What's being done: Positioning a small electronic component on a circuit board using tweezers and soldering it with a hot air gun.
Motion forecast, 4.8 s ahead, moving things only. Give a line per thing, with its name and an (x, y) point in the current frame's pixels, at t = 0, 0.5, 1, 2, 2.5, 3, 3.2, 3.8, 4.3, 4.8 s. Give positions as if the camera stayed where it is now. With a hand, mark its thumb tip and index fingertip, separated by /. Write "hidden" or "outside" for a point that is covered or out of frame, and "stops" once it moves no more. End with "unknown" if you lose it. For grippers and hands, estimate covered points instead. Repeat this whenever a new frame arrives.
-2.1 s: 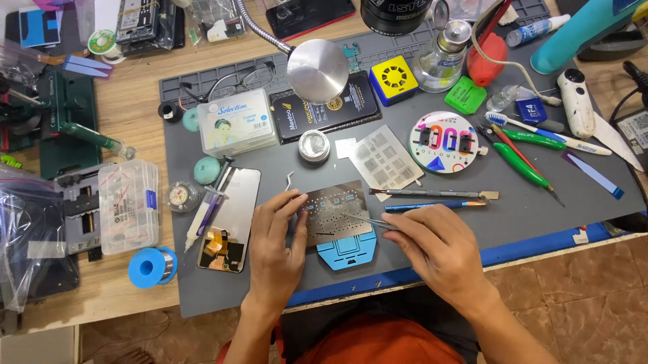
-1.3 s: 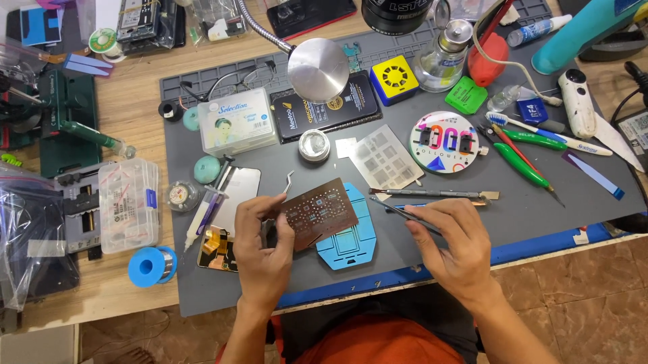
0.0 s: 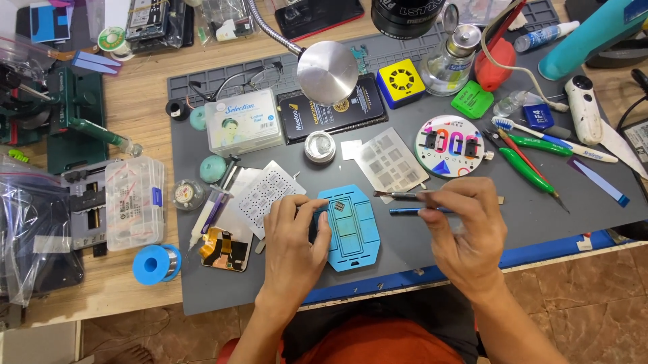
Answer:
metal tweezers: (440, 202) (428, 208) (417, 198) (398, 184) (398, 184) (399, 185) (403, 185) (430, 190) (441, 200) (443, 206)
left hand: (323, 217)/(324, 203) (330, 217)/(345, 206) (328, 211)/(329, 196) (331, 217)/(333, 202) (331, 216)/(333, 200) (330, 218)/(335, 204) stops
right hand: (427, 205)/(430, 196) (415, 215)/(420, 202) (406, 199)/(415, 193) (391, 181)/(401, 178) (393, 183)/(401, 176) (393, 183)/(401, 178) (397, 182)/(406, 176) (423, 187)/(431, 183) (441, 199)/(429, 192) (440, 207)/(427, 196)

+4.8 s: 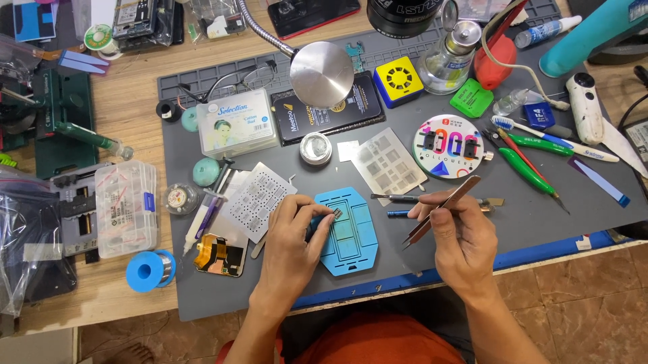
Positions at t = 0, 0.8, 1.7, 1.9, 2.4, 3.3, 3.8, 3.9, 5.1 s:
metal tweezers: (441, 211) (448, 221) (411, 222) (391, 228) (362, 223) (364, 128) (364, 134) (365, 136) (349, 127)
small dark chip: (336, 213) (338, 215) (339, 216) (340, 217) (344, 219) (336, 137) (333, 137) (333, 137) (336, 147)
left hand: (331, 219)/(328, 210) (336, 223)/(332, 207) (338, 222)/(336, 213) (339, 223)/(336, 215) (342, 229)/(340, 213) (334, 149)/(332, 133) (330, 147)/(329, 128) (329, 148)/(328, 128) (330, 156)/(330, 136)
right hand: (439, 213)/(426, 200) (448, 225)/(429, 209) (406, 230)/(395, 212) (377, 236)/(372, 217) (362, 225)/(345, 209) (342, 140)/(344, 130) (342, 143)/(341, 131) (343, 145)/(340, 131) (350, 151)/(348, 127)

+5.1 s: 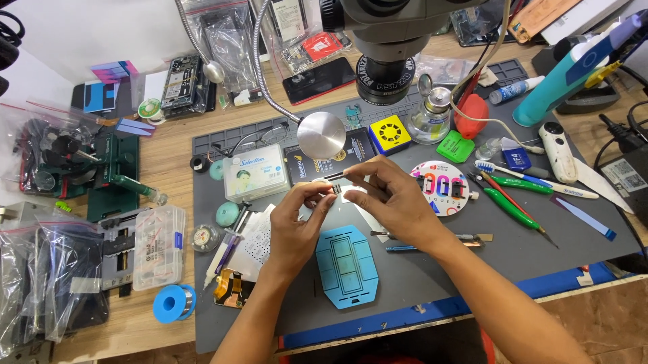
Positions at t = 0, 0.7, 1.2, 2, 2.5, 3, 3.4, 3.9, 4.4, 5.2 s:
metal tweezers: (347, 173) (369, 219) (369, 219) (369, 219) hidden hidden hidden hidden hidden hidden
small dark chip: (336, 189) (339, 200) (346, 205) (340, 209) stops
white handheld magnifier: (558, 153) (558, 153) (572, 147) (382, 224) (363, 231) (364, 232) (365, 232) (366, 233) (367, 234) (383, 219)
left hand: (332, 197)/(331, 181) (334, 212)/(329, 198) (341, 217)/(338, 202) (336, 218)/(335, 204) stops
right hand: (348, 193)/(346, 173) (440, 191)/(444, 191) (565, 153)/(588, 146) (361, 246)/(375, 200) (351, 243)/(361, 216) (352, 244)/(362, 217) (353, 245)/(363, 217) (354, 244)/(364, 217) (354, 245)/(365, 218) (379, 236)/(390, 207)

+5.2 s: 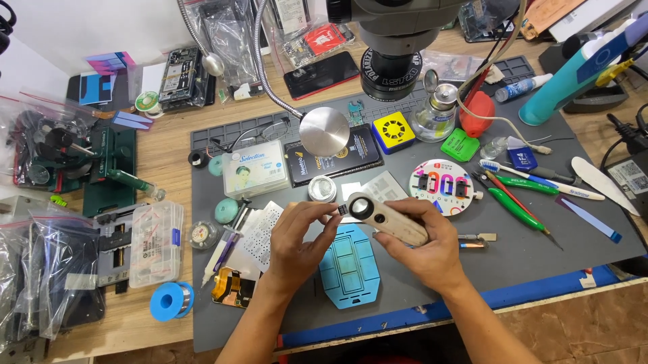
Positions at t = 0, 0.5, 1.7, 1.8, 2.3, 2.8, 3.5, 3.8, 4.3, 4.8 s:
white handheld magnifier: (387, 219) (376, 235) stops
right hand: (382, 236)/(394, 206) (366, 254)/(379, 225) (367, 258)/(380, 227) (369, 258)/(381, 229) (370, 257)/(384, 226) (370, 256)/(384, 225) (373, 255)/(385, 225) (372, 255)/(385, 226) (370, 257)/(381, 228) (368, 258)/(380, 229)

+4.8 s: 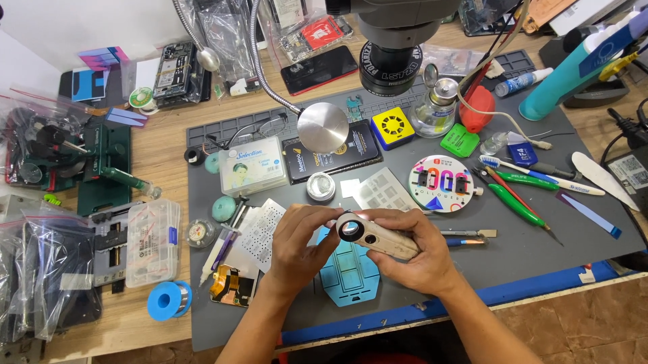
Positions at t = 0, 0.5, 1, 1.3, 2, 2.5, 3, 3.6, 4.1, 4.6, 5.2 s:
right hand: (368, 256)/(380, 226) (370, 256)/(381, 227) (372, 258)/(384, 228) (372, 258)/(383, 228) (371, 260)/(383, 230) (372, 256)/(386, 228) (372, 255)/(387, 225) (373, 254)/(386, 225) (372, 255)/(387, 225) (373, 254)/(387, 224) (381, 249)/(397, 217)

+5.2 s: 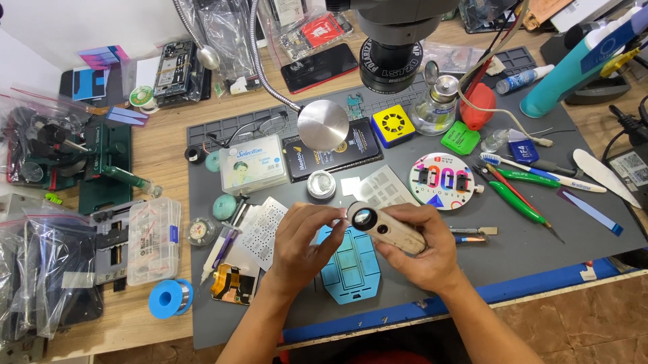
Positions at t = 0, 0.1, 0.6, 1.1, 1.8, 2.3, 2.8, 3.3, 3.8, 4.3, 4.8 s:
small dark chip: (346, 213) (349, 213) (353, 212) (351, 214) (346, 213) (345, 214) (342, 209) (344, 209) (335, 199) (333, 201) (330, 203)
white handheld magnifier: (386, 227) (392, 213) (501, 207) (558, 193) (545, 199) (545, 199) (545, 199) (545, 199) (538, 193) (505, 185) (363, 222)
left hand: (345, 220)/(347, 211) (344, 220)/(345, 210) (349, 223)/(347, 212) (350, 225)/(345, 217) (347, 222)/(343, 213) (350, 219)/(350, 210) (341, 218)/(337, 206) (343, 218)/(340, 206) (333, 210)/(329, 196) (332, 213)/(327, 197) (330, 218)/(322, 204)
right hand: (381, 246)/(398, 214) (392, 234)/(408, 200) (517, 204)/(492, 200) (548, 194)/(567, 181) (369, 217)/(364, 208) (348, 215)/(348, 215) (355, 211)/(345, 197) (373, 209)/(365, 196) (540, 193)/(551, 188) (510, 187)/(493, 172) (352, 241)/(363, 205)

